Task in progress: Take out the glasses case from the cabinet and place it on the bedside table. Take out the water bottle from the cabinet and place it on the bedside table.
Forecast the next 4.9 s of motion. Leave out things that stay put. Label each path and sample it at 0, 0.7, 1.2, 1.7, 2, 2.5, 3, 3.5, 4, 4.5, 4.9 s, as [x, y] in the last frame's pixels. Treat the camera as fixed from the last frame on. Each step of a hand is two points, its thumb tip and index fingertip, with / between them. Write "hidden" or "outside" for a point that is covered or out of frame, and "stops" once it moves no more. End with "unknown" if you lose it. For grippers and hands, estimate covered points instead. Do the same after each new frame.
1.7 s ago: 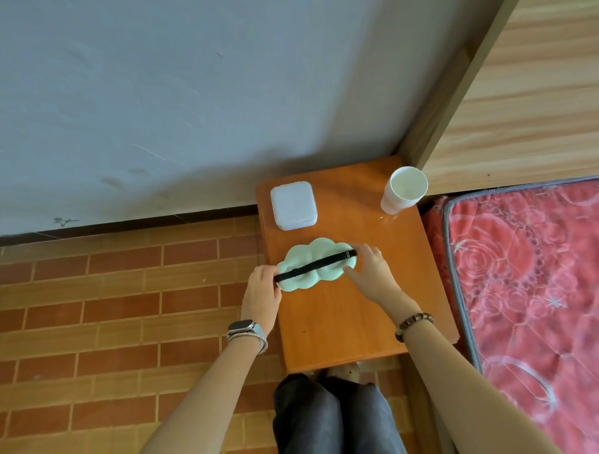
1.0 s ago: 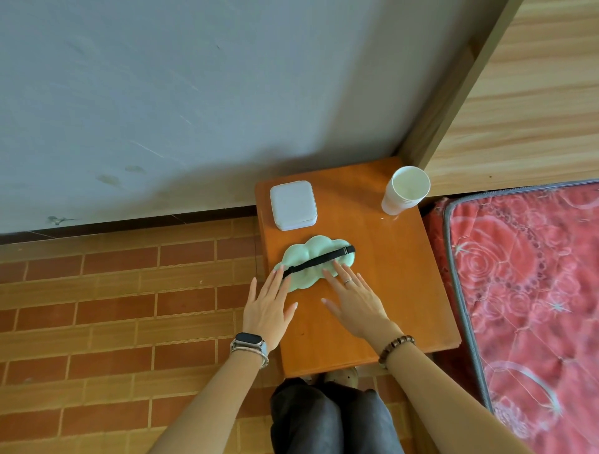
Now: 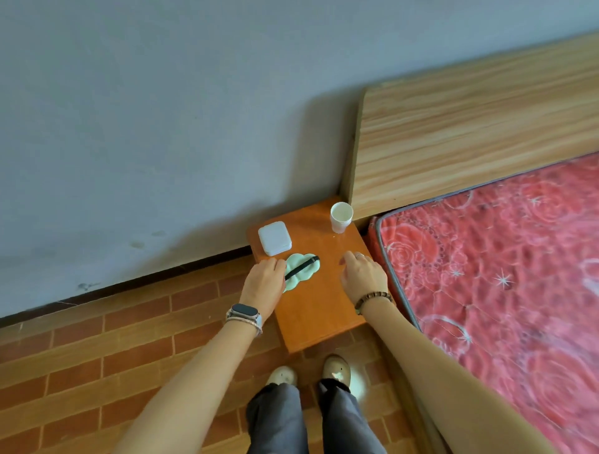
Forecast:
left hand: [283, 285]/[281, 275] [328, 302]/[334, 300] outside outside outside unknown
right hand: [348, 263]/[343, 260] [422, 406]/[423, 392] outside outside unknown

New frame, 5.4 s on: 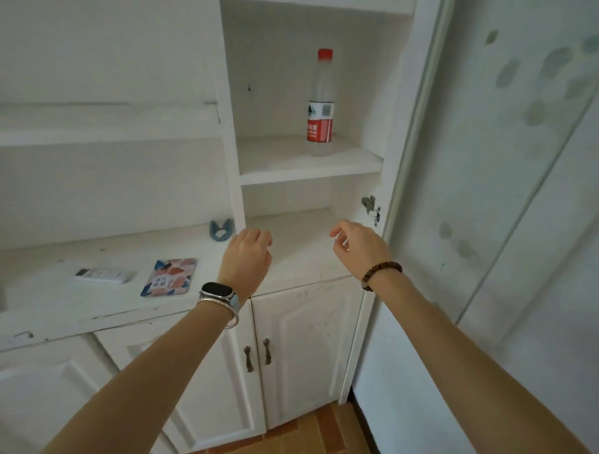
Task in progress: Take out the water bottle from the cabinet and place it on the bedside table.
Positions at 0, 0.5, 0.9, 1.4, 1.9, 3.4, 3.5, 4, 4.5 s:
clear water bottle with red cap and label: [321, 105] [321, 105] [321, 105] [323, 113] [323, 112] [72, 282] [5, 335] hidden hidden
left hand: [258, 252]/[264, 248] [281, 171]/[287, 167] [293, 135]/[297, 132] [312, 138]/[311, 131] [318, 142]/[313, 131] [124, 409]/[71, 355] outside unknown
right hand: [340, 240]/[334, 235] [348, 166]/[341, 162] [351, 114]/[348, 107] [310, 89]/[336, 77] [305, 90]/[325, 81] outside/[50, 254] outside unknown

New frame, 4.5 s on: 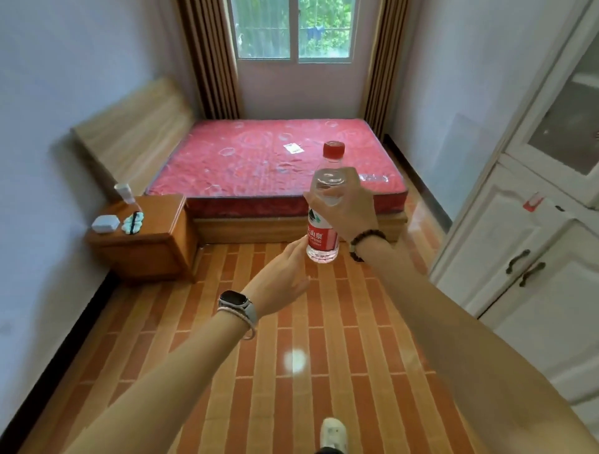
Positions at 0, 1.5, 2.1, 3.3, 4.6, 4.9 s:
clear water bottle with red cap and label: [327, 203] [167, 140] [154, 124] [89, 132] [102, 195] [100, 194]
left hand: [310, 277]/[313, 232] [174, 176]/[164, 156] [165, 153]/[155, 137] [100, 149]/[91, 143] [106, 196]/[96, 191] [106, 196]/[96, 191]
right hand: [305, 193]/[330, 174] [149, 132]/[161, 120] [140, 116]/[148, 108] [75, 124]/[81, 118] [97, 193]/[93, 187] [96, 192]/[89, 185]

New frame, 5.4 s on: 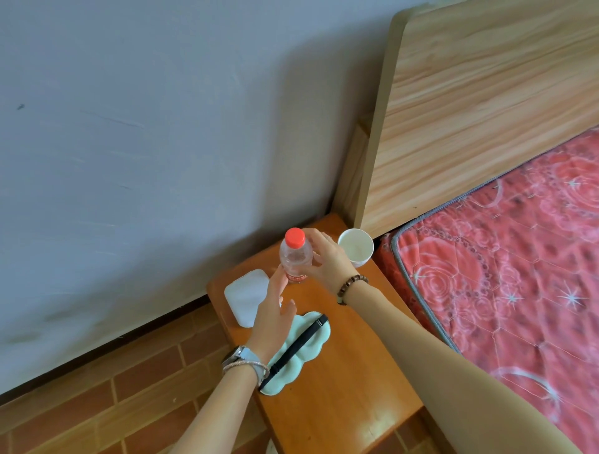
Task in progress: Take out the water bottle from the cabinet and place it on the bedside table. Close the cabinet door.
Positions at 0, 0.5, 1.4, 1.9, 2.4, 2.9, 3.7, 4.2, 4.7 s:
left hand: [297, 297]/[292, 264] [293, 296]/[292, 265] [217, 451]/[227, 419] outside unknown
right hand: [292, 265]/[298, 234] [298, 270]/[305, 226] [415, 442]/[406, 417] outside unknown

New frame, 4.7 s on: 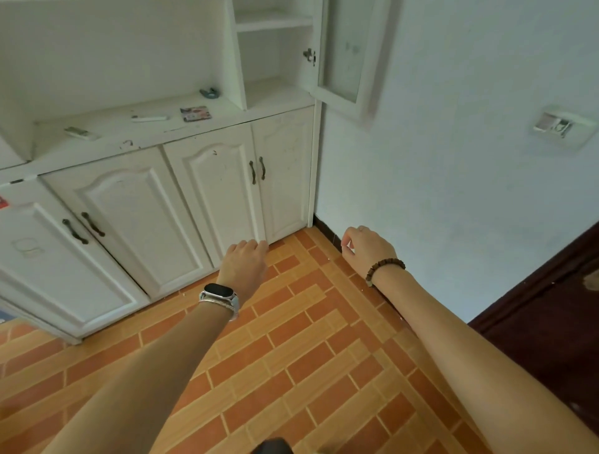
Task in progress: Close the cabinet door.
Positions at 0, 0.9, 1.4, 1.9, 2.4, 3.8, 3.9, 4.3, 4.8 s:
white-framed glass cabinet door: [346, 49] [346, 49] [346, 49] [346, 49] [346, 49] outside outside outside outside
left hand: [259, 256]/[263, 250] [281, 167]/[283, 165] [283, 139]/[284, 138] [294, 80]/[296, 79] [297, 21]/[299, 18] outside outside outside outside
right hand: [349, 241]/[345, 244] [348, 156]/[348, 156] [337, 129]/[336, 130] [344, 61]/[343, 63] [348, 5]/[345, 6] outside outside outside outside

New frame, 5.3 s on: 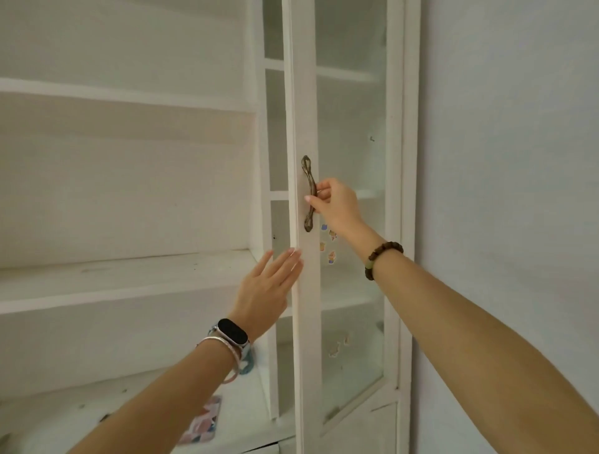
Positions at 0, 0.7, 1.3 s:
white-framed glass cabinet door: [348, 187] [330, 192] [328, 192]
left hand: [277, 291]/[297, 262] [266, 278]/[273, 250] [261, 276]/[269, 247]
right hand: [307, 197]/[315, 190] [279, 197]/[288, 192] [274, 197]/[282, 194]

